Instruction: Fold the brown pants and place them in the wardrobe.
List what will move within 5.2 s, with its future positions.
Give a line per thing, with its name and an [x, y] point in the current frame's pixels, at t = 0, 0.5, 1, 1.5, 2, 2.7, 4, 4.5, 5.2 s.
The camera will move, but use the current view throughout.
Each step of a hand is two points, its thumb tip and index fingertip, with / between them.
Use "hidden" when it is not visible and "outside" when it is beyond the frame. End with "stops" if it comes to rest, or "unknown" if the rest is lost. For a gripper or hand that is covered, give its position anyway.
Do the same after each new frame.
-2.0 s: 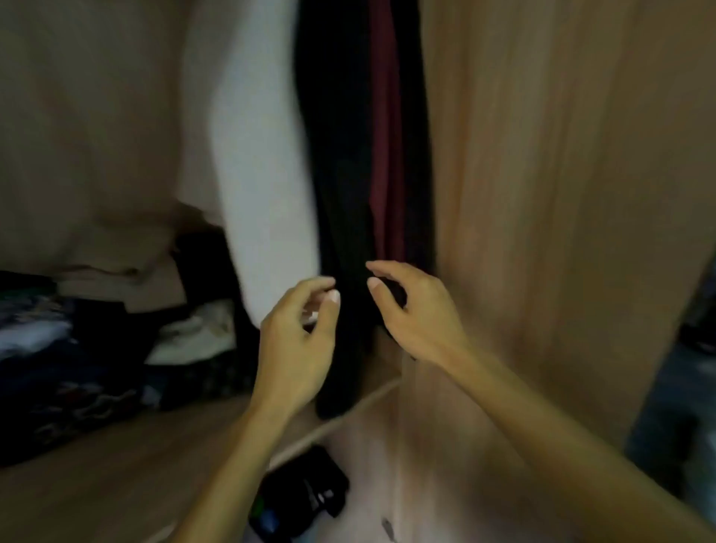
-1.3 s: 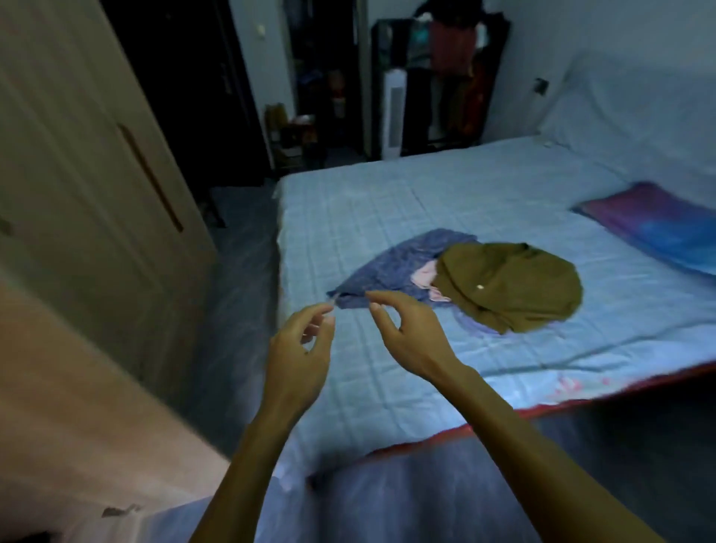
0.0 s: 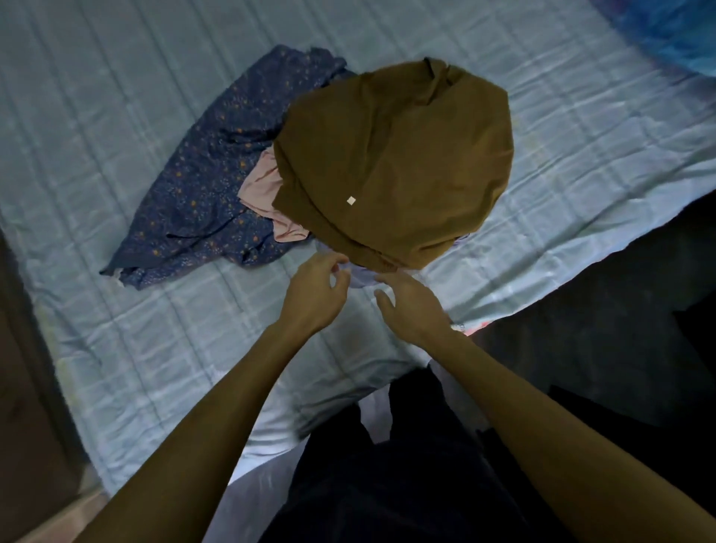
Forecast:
brown pants: [394, 162] [396, 164] [392, 147] [421, 105] [563, 8] outside outside outside hidden
left hand: [343, 268]/[344, 257] [344, 254]/[343, 249] [331, 244]/[333, 235] [382, 122]/[340, 31] outside unknown
right hand: [379, 290]/[381, 277] [374, 276]/[369, 241] [402, 227]/[398, 225] [423, 97]/[411, 49] unknown

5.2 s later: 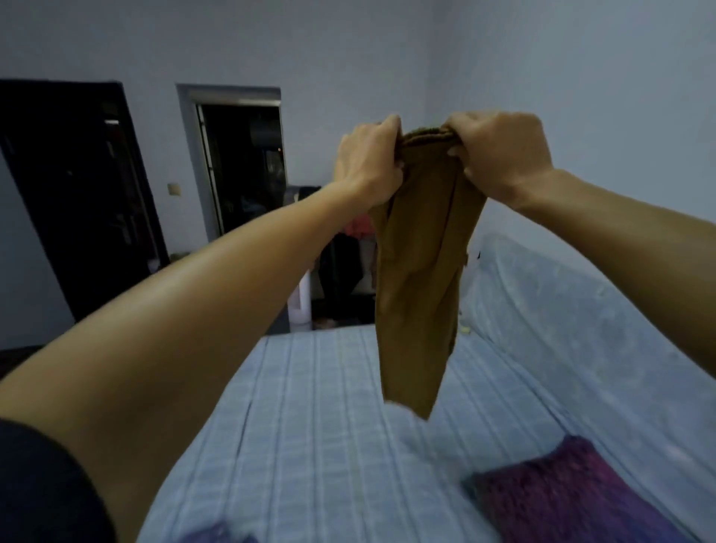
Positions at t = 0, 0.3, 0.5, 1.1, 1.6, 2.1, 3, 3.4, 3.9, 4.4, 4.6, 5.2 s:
brown pants: [420, 269] [412, 444] outside outside outside outside outside outside outside outside outside outside
left hand: [395, 158]/[393, 143] [366, 410]/[370, 382] outside outside outside outside outside outside outside outside outside outside
right hand: [458, 139]/[455, 131] [426, 377]/[421, 357] outside outside outside outside outside outside outside outside outside outside

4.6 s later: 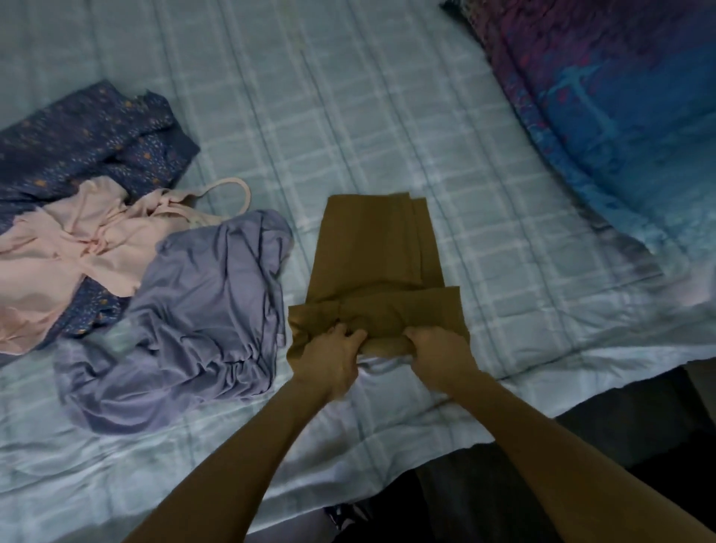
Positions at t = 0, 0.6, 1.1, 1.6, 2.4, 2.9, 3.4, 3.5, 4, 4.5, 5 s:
brown pants: [377, 280] [374, 266] [370, 258] [195, 177] hidden hidden hidden hidden hidden hidden hidden
left hand: [353, 354]/[356, 341] [361, 338]/[354, 294] [354, 309]/[367, 268] [189, 237]/[206, 171] unknown
right hand: [408, 353]/[408, 344] [389, 343]/[385, 290] [399, 300]/[388, 259] [295, 226]/[240, 152] unknown

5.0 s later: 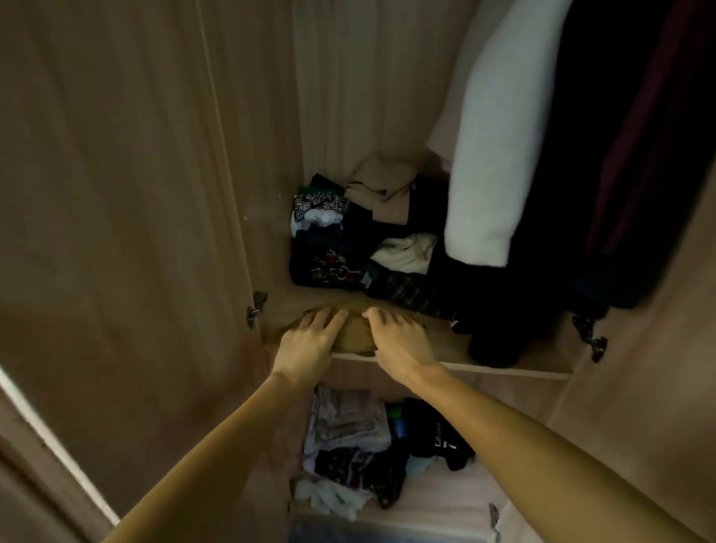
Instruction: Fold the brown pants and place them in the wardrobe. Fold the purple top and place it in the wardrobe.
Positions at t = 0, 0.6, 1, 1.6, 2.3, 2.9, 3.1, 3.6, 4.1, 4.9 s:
brown pants: [352, 334] [334, 328] [336, 316] [324, 326] hidden hidden hidden hidden hidden hidden
left hand: [314, 364]/[337, 323] [332, 375]/[326, 344] [332, 342]/[325, 323] [360, 375]/[360, 365] unknown
right hand: [378, 341]/[368, 315] [346, 365]/[348, 339] [342, 340]/[344, 322] [395, 380]/[399, 363] unknown

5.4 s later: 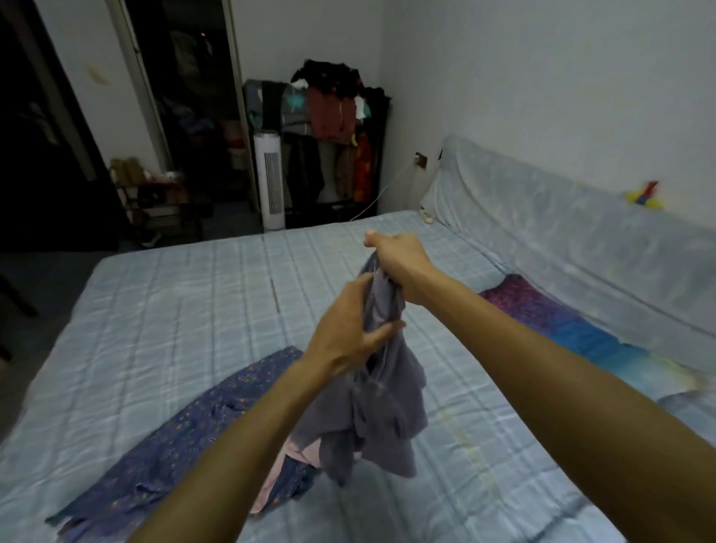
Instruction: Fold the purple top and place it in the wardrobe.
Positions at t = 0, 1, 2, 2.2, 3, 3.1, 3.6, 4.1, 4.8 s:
purple collared top: [375, 386] [419, 320] [352, 326] [347, 331] [422, 330] [403, 324] [358, 302] [369, 335] [397, 315]
left hand: [399, 318]/[385, 282] [395, 166]/[398, 180] [186, 159]/[193, 169] [184, 164]/[190, 182] [405, 190]/[398, 209] [405, 175]/[406, 196] [368, 131]/[377, 152] [256, 191]/[274, 191] [400, 221]/[394, 223]
right hand: [366, 233]/[364, 257] [460, 254]/[462, 259] [433, 246]/[442, 249] [426, 210]/[433, 230] [454, 209]/[435, 221] [454, 281]/[431, 263] [387, 279]/[409, 285] [413, 240]/[407, 245] [400, 191]/[399, 198]

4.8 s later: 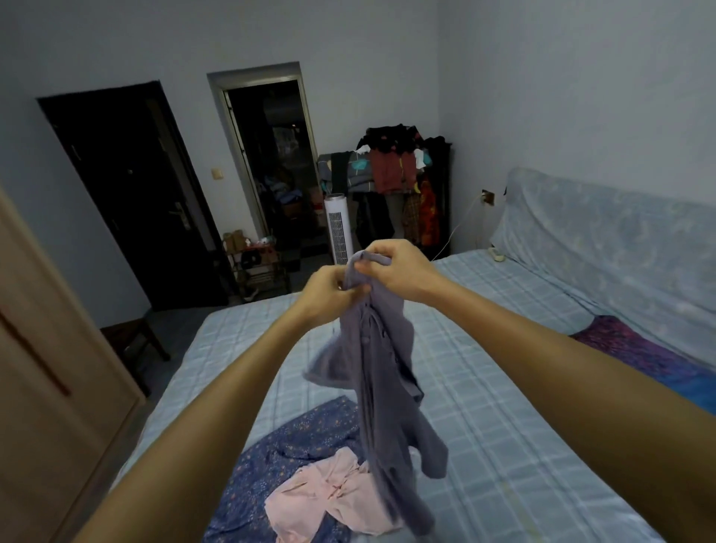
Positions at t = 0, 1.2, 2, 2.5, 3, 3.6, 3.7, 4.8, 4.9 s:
purple collared top: [383, 375] [350, 381] [387, 388] [473, 402] [495, 399] [529, 413] [531, 424] [512, 408] [514, 418]
left hand: [366, 287]/[364, 287] [323, 294]/[313, 312] [332, 304]/[325, 316] [372, 280]/[369, 303] [420, 285]/[401, 319] [435, 352]/[418, 342] [426, 341]/[420, 345] [439, 276]/[390, 258] [433, 282]/[388, 262]
right hand: [355, 261]/[357, 267] [413, 233]/[414, 245] [456, 253]/[455, 266] [493, 315]/[485, 230] [560, 250]/[584, 185] [584, 222]/[583, 183] [591, 230]/[600, 227] [613, 213]/[594, 201] [613, 229]/[572, 216]

